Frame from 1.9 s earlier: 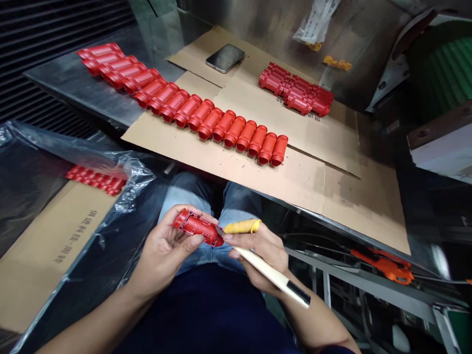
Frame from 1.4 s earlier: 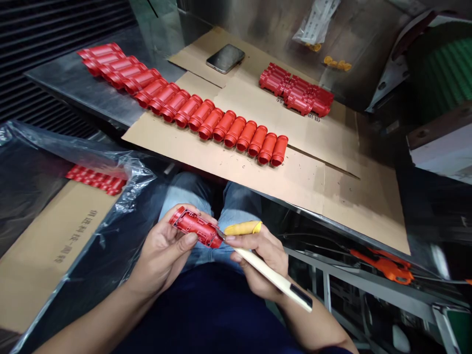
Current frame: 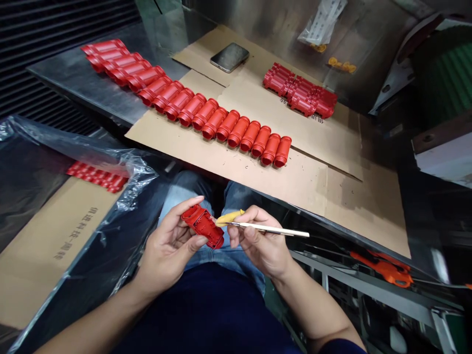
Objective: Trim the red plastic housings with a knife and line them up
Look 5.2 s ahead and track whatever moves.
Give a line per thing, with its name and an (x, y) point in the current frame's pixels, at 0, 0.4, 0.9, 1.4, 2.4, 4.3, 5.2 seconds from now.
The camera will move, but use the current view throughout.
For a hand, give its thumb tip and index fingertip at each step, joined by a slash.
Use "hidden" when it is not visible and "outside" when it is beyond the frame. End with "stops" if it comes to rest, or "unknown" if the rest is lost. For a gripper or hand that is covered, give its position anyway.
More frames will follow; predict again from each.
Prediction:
cream utility knife: (269, 230) (270, 275) (260, 294) (274, 298) (284, 251) (339, 245) (284, 255)
red plastic housing: (203, 226) (199, 229) (198, 234) (196, 232) (206, 226) (294, 157) (294, 157)
left hand: (209, 234)/(200, 200) (208, 238)/(196, 208) (210, 243)/(195, 217) (206, 239)/(191, 215) (209, 231)/(204, 196) unknown
right hand: (243, 235)/(238, 226) (233, 253)/(226, 240) (224, 254)/(218, 239) (235, 255)/(228, 242) (246, 243)/(242, 236) (305, 218)/(295, 217) (247, 232)/(245, 237)

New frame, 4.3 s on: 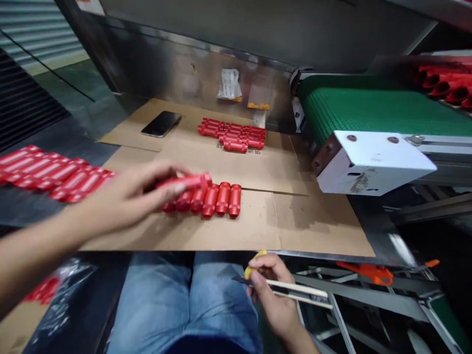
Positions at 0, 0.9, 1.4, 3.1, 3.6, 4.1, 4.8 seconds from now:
cream utility knife: (289, 291) (240, 329) (236, 306) (190, 146) (186, 173) (181, 168) outside
red plastic housing: hidden (171, 312) (153, 322) (121, 104) (129, 107) (137, 110) (136, 326)
black smartphone: (162, 124) (162, 124) (162, 124) (162, 124) (171, 120) (180, 123) (180, 123)
brown cardboard sheet: (232, 159) (232, 159) (232, 159) (215, 151) (222, 158) (230, 159) (230, 159)
right hand: (251, 271)/(246, 269) (196, 314)/(198, 320) (195, 308)/(203, 322) (202, 154)/(183, 138) (198, 173)/(183, 160) (193, 169)/(184, 162) outside

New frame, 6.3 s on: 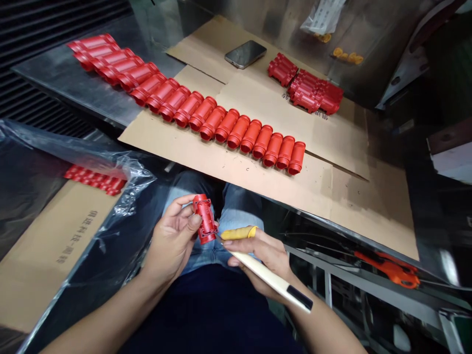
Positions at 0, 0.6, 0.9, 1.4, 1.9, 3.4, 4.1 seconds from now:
cream utility knife: (268, 278) (277, 286) (257, 290) (260, 293) (273, 299) (261, 286) (300, 257)
red plastic housing: (205, 218) (203, 221) (208, 229) (209, 231) (203, 216) (210, 231) (211, 246)
left hand: (204, 211)/(198, 198) (206, 205)/(213, 199) (213, 209)/(226, 207) (215, 211)/(226, 209) (204, 208)/(195, 200) (218, 237)/(209, 229) (208, 234)/(208, 214)
right hand: (229, 263)/(224, 248) (230, 315)/(228, 304) (216, 276)/(205, 260) (217, 272)/(208, 264) (221, 273)/(211, 263) (226, 251)/(221, 240) (255, 230)/(248, 226)

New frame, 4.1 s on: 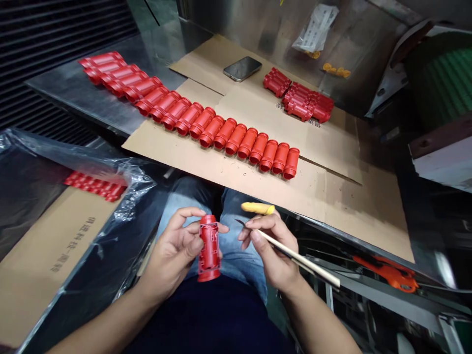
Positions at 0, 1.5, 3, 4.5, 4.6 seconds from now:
cream utility knife: (294, 257) (264, 278) (252, 228) (282, 305) (258, 295)
red plastic housing: (209, 248) (197, 229) (197, 227) (195, 229) (201, 235)
left hand: (206, 236)/(206, 217) (202, 232)/(202, 219) (207, 235)/(195, 208) (196, 216)/(209, 205) (204, 218)/(218, 210)
right hand: (251, 232)/(244, 228) (228, 255)/(224, 241) (239, 228)/(230, 229) (227, 271)/(219, 261) (218, 280)/(209, 265)

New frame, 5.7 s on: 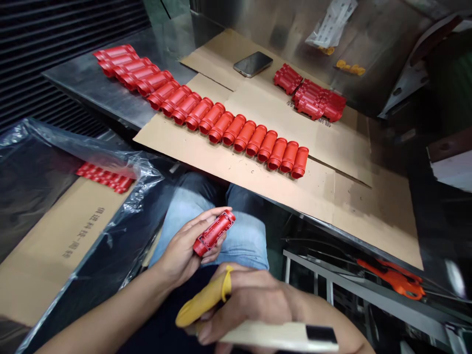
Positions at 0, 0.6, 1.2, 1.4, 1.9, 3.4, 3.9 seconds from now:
cream utility knife: hidden (281, 272) (274, 276) (276, 278) (290, 290) (304, 256) (284, 280)
red plastic housing: (214, 232) (227, 236) (226, 234) (226, 235) (226, 234) (224, 239) (226, 241)
left hand: (217, 216)/(229, 211) (226, 232)/(221, 217) (225, 235)/(221, 225) (225, 238)/(222, 228) (223, 239)/(222, 227) (218, 236)/(215, 224) (223, 242)/(219, 230)

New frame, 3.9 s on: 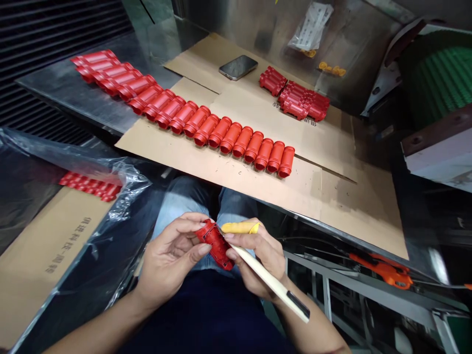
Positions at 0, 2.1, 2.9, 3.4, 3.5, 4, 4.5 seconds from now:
cream utility knife: (268, 278) (319, 233) (273, 240) (270, 249) (273, 246) (268, 232) (243, 233)
red plastic housing: (215, 244) hidden (296, 166) stops
red plastic housing: (270, 86) (270, 86) (220, 225) (222, 222) (219, 222) (202, 216) (208, 218)
right hand: (231, 253)/(224, 242) (293, 222)/(285, 222) (231, 231)/(240, 232) (235, 226)/(237, 241) (235, 229)/(236, 241) (238, 218)/(237, 233) (204, 233)/(212, 242)

